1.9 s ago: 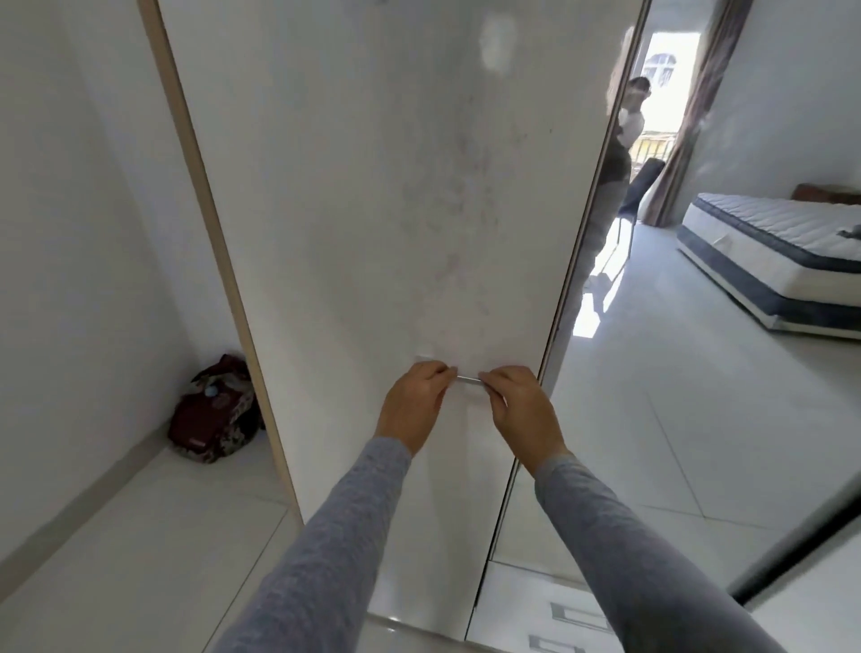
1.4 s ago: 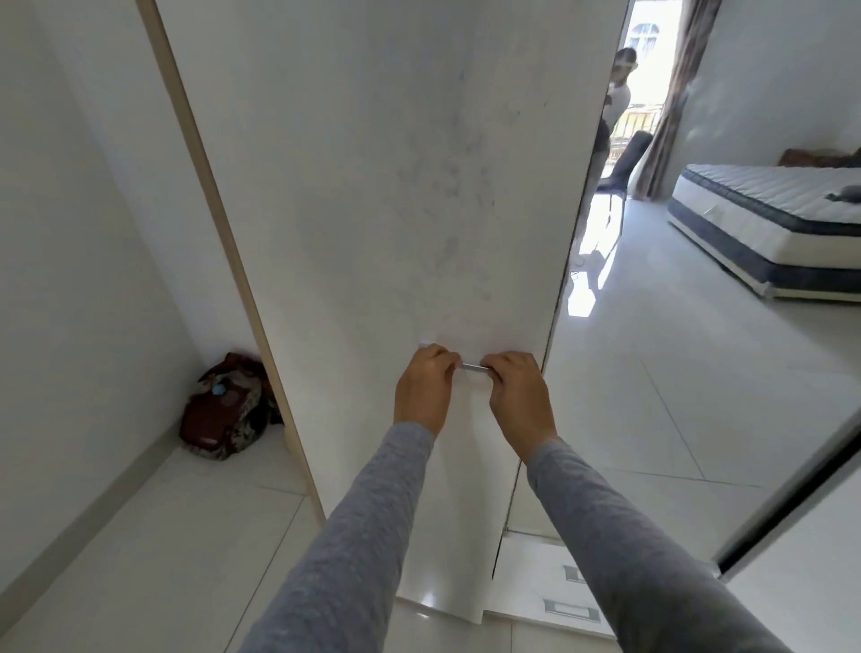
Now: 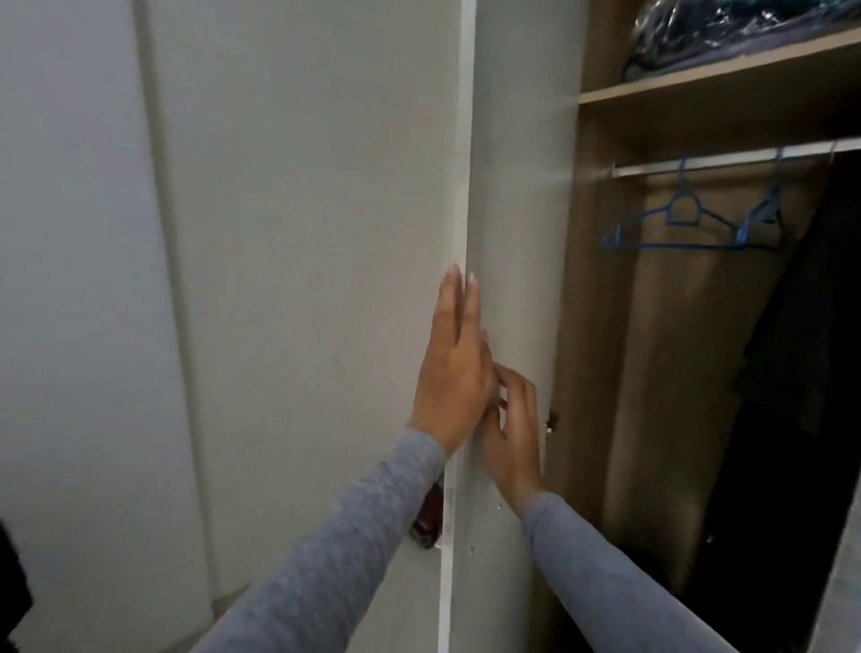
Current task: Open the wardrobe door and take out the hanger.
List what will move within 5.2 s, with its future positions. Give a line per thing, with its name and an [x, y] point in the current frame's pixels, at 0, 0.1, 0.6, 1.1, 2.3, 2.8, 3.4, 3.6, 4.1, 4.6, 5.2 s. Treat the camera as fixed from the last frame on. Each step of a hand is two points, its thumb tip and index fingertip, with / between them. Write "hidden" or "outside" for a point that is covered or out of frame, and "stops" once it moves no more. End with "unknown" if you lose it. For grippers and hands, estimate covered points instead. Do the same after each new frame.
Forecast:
white wardrobe door: [509, 296] [497, 291] [462, 269] [461, 268] [537, 226] stops
mirrored wardrobe door: [845, 599] hidden hidden hidden outside outside outside outside hidden hidden hidden
left hand: [477, 328]/[466, 275] [452, 328]/[446, 277] [386, 287]/[388, 245] [382, 279]/[373, 243] [845, 404]/outside outside outside outside unknown
right hand: [477, 392]/[488, 364] [464, 377]/[474, 342] [426, 308]/[423, 270] [409, 301]/[414, 267] [855, 389]/outside outside outside outside unknown

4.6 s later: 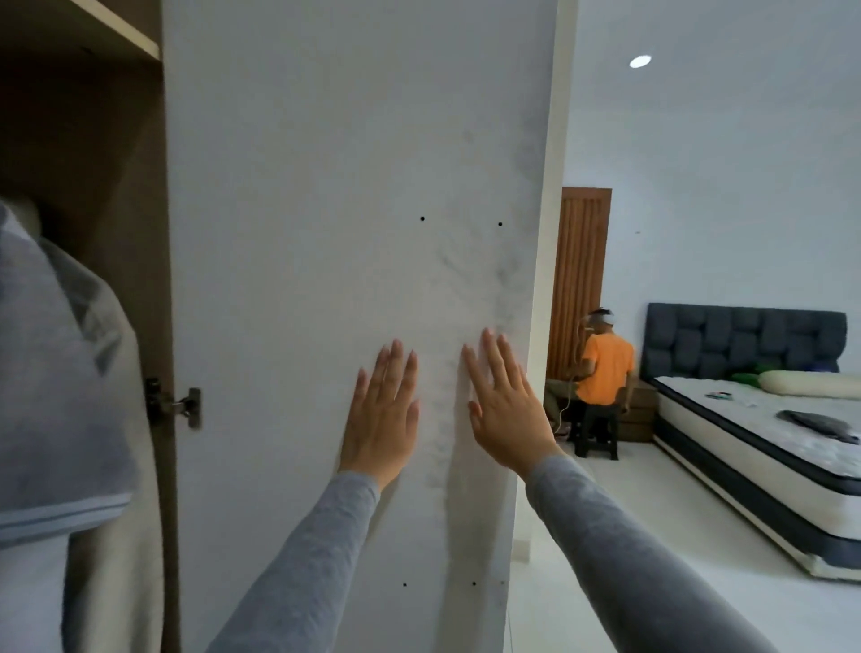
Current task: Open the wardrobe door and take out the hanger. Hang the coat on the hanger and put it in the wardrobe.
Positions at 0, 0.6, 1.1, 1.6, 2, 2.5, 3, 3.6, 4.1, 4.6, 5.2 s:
mirrored wardrobe door: [352, 316] [363, 332] [383, 278] hidden hidden hidden hidden hidden hidden hidden hidden
left hand: [415, 402]/[407, 358] [415, 402]/[406, 359] [259, 342]/[251, 294] unknown
right hand: [475, 397]/[472, 345] [456, 386]/[468, 341] [291, 326]/[285, 282] unknown

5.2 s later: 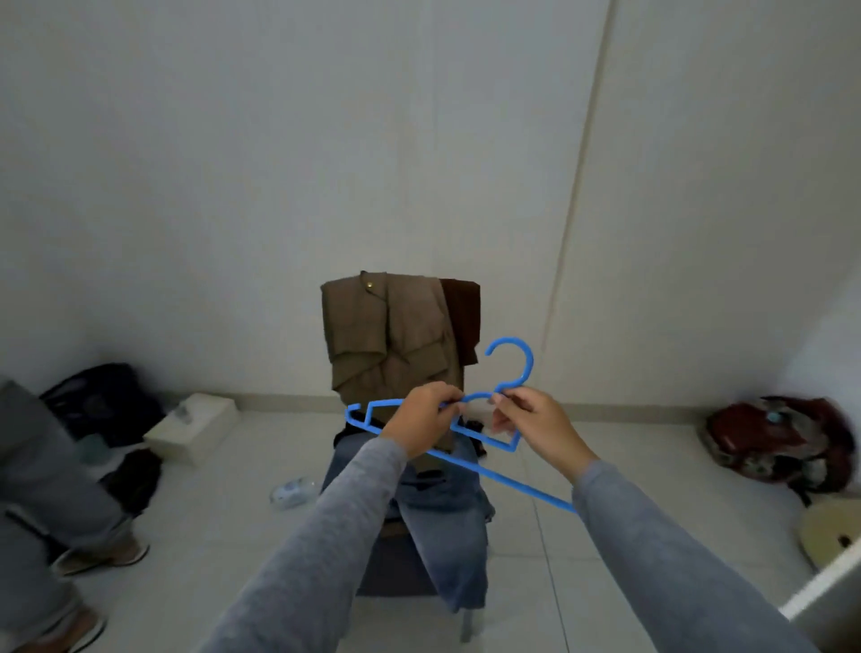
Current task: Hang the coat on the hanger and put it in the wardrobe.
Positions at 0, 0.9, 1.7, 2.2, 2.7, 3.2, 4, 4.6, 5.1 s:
blue plastic hanger: [482, 428] [422, 287] [409, 287] [400, 298] [402, 297] [397, 274] [498, 202] [533, 212] [507, 253]
brown jacket with patches: [393, 350] [393, 350] [383, 349] [380, 339] [379, 335] [376, 317] [485, 320] [499, 335] [437, 339]
left hand: [460, 402]/[462, 405] [377, 271]/[379, 275] [370, 294]/[371, 299] [374, 339]/[375, 345] [351, 266]/[348, 279] [390, 218]/[392, 217] [457, 274]/[463, 290] [473, 289]/[479, 299] [463, 236]/[464, 242]
right hand: [497, 398]/[490, 404] [418, 258]/[417, 259] [408, 272]/[406, 274] [369, 295]/[374, 295] [379, 293]/[379, 294] [386, 250]/[380, 256] [494, 188]/[488, 190] [538, 200]/[527, 203] [492, 236]/[493, 240]

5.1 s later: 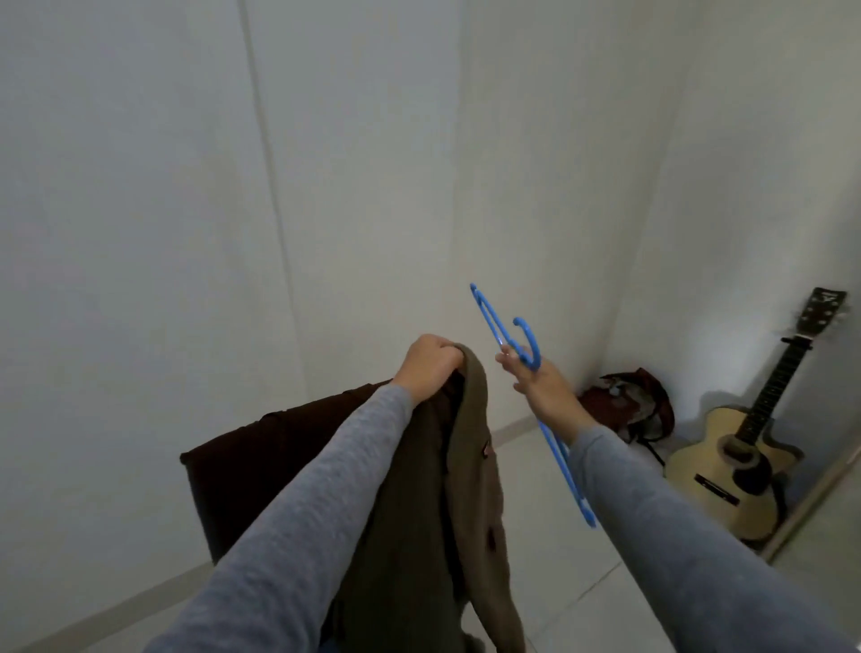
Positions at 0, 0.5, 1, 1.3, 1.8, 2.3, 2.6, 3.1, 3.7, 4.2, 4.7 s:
blue plastic hanger: [525, 370] [465, 324] [510, 293] [538, 332] [501, 392] [471, 411] [461, 452] [404, 422] [418, 441] [419, 426] [397, 455]
brown jacket with patches: [430, 518] [410, 508] [440, 496] [442, 517] [384, 522] [368, 522] [341, 515] [353, 533] [357, 525] [367, 520] [363, 545]
left hand: [458, 362]/[465, 372] [417, 391]/[414, 388] [379, 461]/[388, 475] [341, 374]/[345, 393] [392, 316]/[383, 341] [343, 320]/[346, 347] [321, 288]/[314, 325] [400, 358]/[382, 381] [383, 382]/[379, 373] [352, 377]/[363, 380] [329, 403]/[348, 392]
right hand: [501, 351]/[495, 352] [454, 331]/[438, 330] [506, 270]/[498, 293] [535, 308]/[526, 326] [491, 351]/[490, 375] [489, 363]/[477, 387] [458, 404]/[454, 430] [417, 374]/[408, 386] [417, 386]/[414, 405] [402, 395]/[394, 400] [384, 464]/[384, 468]

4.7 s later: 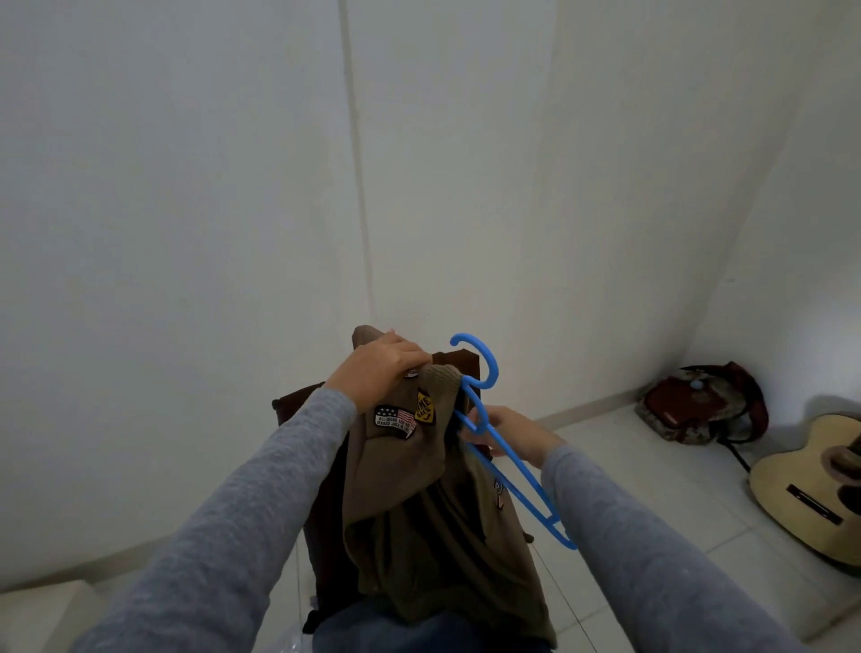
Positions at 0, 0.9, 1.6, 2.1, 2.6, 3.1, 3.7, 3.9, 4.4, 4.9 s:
blue plastic hanger: [474, 424] [486, 337] [454, 320] [461, 328] [459, 343] [461, 355] [467, 349] [469, 354] [434, 320] [418, 305]
brown jacket with patches: [437, 505] [448, 460] [445, 442] [450, 448] [451, 464] [446, 473] [439, 472] [442, 469] [427, 465] [417, 437]
left hand: [410, 367]/[428, 358] [416, 307]/[433, 293] [363, 305]/[389, 284] [370, 311]/[388, 294] [439, 323]/[436, 330] [455, 321]/[446, 330] [462, 302]/[452, 296] [463, 305]/[455, 300] [441, 270]/[435, 278] [392, 240]/[385, 259]
right hand: [459, 431]/[459, 435] [506, 354]/[497, 341] [549, 322]/[540, 327] [521, 375]/[536, 370] [529, 350]/[547, 363] [528, 352]/[542, 365] [550, 372]/[559, 368] [576, 336]/[571, 344] [444, 360]/[450, 377] [539, 327]/[543, 319]

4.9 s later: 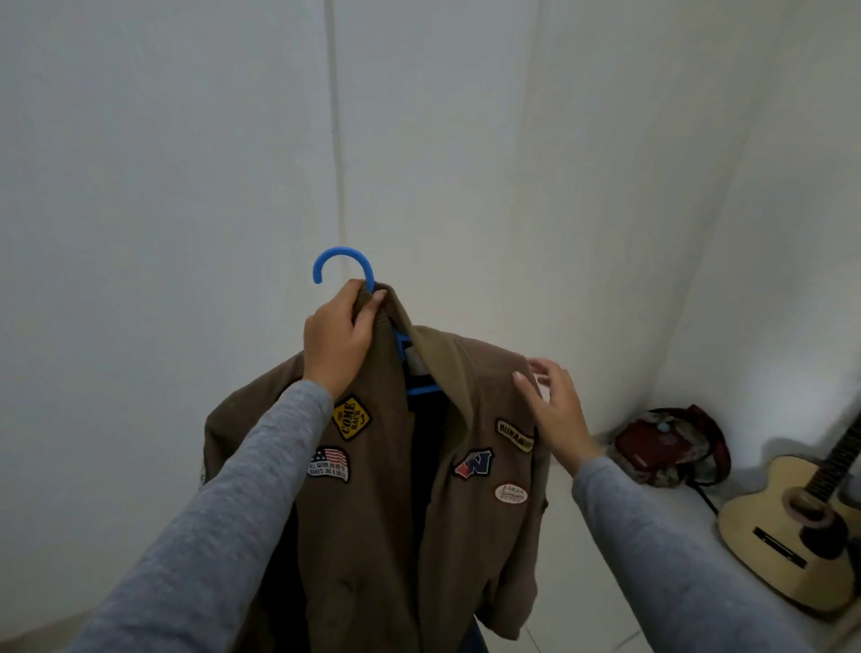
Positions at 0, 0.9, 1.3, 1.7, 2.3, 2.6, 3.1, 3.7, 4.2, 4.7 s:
blue plastic hanger: [401, 353] [429, 401] [529, 441] [749, 537] outside outside outside hidden hidden hidden
brown jacket with patches: [397, 485] [403, 518] [471, 557] outside outside outside outside outside hidden hidden
left hand: [377, 291]/[370, 308] [422, 328]/[415, 341] [535, 375]/[527, 382] [734, 478]/[693, 440] outside outside outside outside outside outside
right hand: [515, 375]/[519, 366] [477, 366]/[464, 382] [513, 318]/[509, 336] [743, 361]/[741, 391] outside outside unknown

